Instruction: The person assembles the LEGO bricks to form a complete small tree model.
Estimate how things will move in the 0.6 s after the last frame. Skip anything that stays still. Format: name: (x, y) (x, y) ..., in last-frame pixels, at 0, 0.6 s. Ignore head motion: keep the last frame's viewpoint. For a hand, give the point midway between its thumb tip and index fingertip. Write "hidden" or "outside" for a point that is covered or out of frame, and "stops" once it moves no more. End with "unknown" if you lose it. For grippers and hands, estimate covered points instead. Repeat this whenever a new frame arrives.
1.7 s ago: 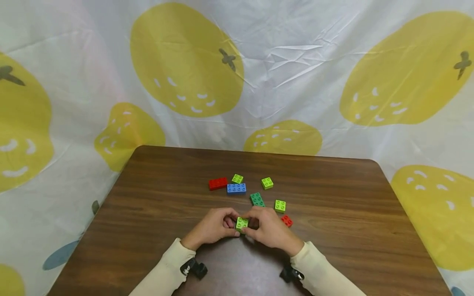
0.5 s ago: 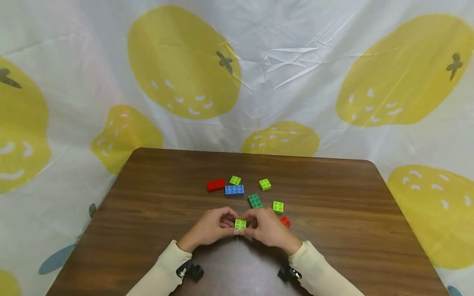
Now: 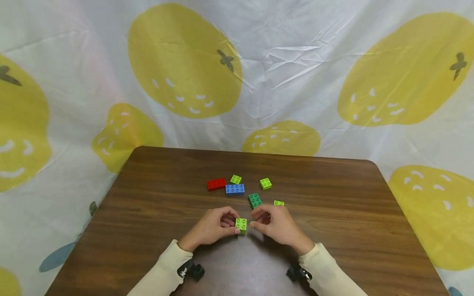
right hand: (253, 216) (262, 208)

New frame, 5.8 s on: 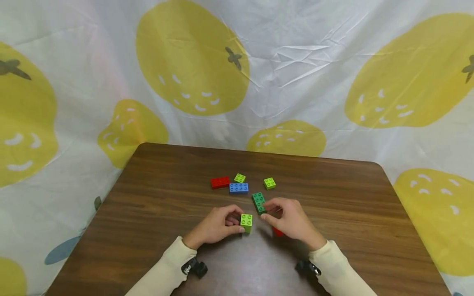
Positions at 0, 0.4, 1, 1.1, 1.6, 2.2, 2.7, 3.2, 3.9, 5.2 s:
red rectangular brick: (278, 231) (282, 226) (283, 226) (283, 226) (276, 218) (268, 215) (261, 217) stops
left hand: (248, 219) (248, 219) (248, 219) (248, 219) (248, 219) (250, 218) (250, 218) (250, 218) (249, 218) (223, 175)
right hand: (263, 208) (275, 213) (278, 224) (277, 224) (269, 216) (262, 213) (255, 214) stops

